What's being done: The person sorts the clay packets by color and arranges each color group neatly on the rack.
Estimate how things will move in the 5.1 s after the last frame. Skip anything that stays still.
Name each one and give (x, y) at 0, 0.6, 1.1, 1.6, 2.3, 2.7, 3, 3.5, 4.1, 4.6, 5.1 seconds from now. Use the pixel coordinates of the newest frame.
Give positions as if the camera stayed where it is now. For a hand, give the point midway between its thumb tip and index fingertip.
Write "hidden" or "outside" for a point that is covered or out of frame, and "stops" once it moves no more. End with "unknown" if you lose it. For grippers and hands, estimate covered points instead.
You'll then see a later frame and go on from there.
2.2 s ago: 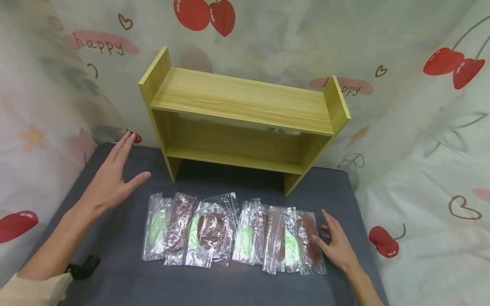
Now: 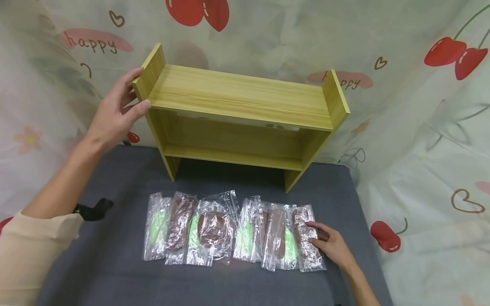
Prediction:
brown clay packet: (308, 238) (307, 235) (300, 226) (294, 218) (278, 202) (270, 195) (261, 180) (248, 155) (232, 125) (214, 106) (199, 91)
left hand: (150, 88) (145, 72) (151, 70) (150, 68) stops
right hand: (304, 229) (305, 224) (302, 216) (297, 209) (283, 194) (276, 189) (270, 172) (256, 146) (240, 118) (222, 100) (208, 87)

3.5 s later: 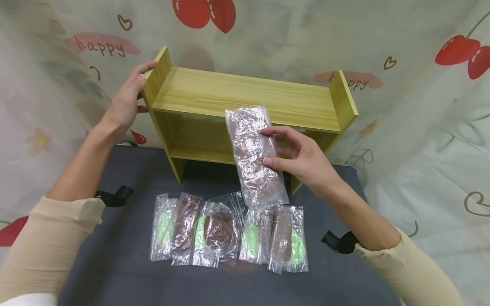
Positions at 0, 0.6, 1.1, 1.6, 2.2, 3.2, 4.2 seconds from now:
brown clay packet: (255, 156) (239, 127) (221, 108) (206, 92) (189, 86) (179, 90) (179, 90)
right hand: (263, 147) (247, 120) (229, 102) (215, 88) (197, 83) (187, 89) (204, 92)

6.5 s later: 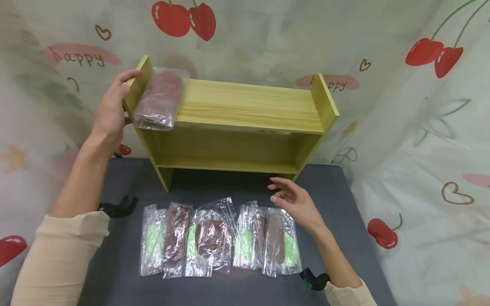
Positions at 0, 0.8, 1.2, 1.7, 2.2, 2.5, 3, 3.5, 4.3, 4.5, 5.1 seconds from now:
brown clay packet: (273, 242) (273, 242) (273, 242) (273, 242) (273, 241) (273, 241) (274, 241) (275, 240) (279, 237) (279, 235) (271, 232)
right hand: (270, 188) (280, 215) (283, 224) (282, 232) (277, 234) (275, 234) (274, 232) (276, 231) (278, 231) (279, 229) (272, 228)

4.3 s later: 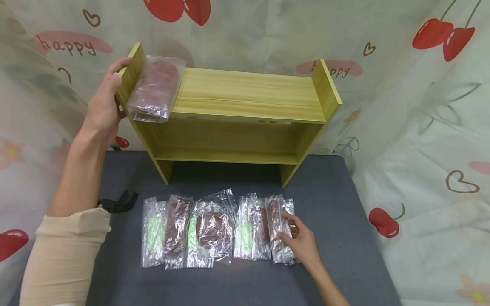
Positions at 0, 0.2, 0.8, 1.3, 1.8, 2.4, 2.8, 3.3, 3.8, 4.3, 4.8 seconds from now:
brown clay packet: (279, 229) (279, 227) (271, 225) (263, 220) (253, 210) (250, 193) (241, 175) (233, 150) (224, 119) (212, 100) (200, 91)
right hand: (279, 222) (280, 220) (272, 220) (266, 216) (260, 205) (259, 185) (251, 169) (244, 145) (234, 118) (221, 102) (209, 91)

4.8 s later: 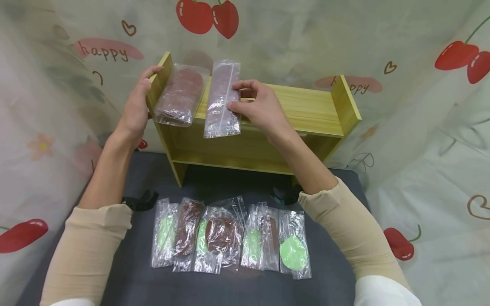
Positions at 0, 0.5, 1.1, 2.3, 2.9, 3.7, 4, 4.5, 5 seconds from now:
right hand: (231, 99) (225, 99) (220, 99) (248, 108) (266, 130) (275, 163) (278, 174) (281, 188) (282, 202)

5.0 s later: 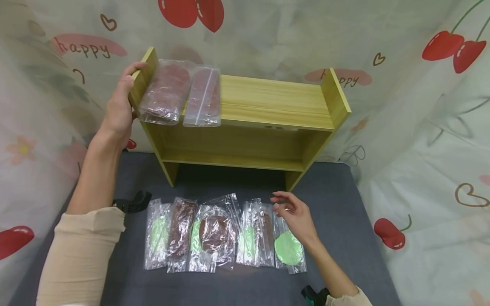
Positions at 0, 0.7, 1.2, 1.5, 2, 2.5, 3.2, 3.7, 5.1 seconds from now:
brown clay packet: (264, 235) (264, 235) (264, 235) (264, 235) (265, 235) (264, 234) (264, 229) (266, 224) (264, 214)
right hand: (274, 198) (273, 213) (273, 222) (273, 225) (265, 227) (263, 226) (262, 226) (267, 221) (268, 220)

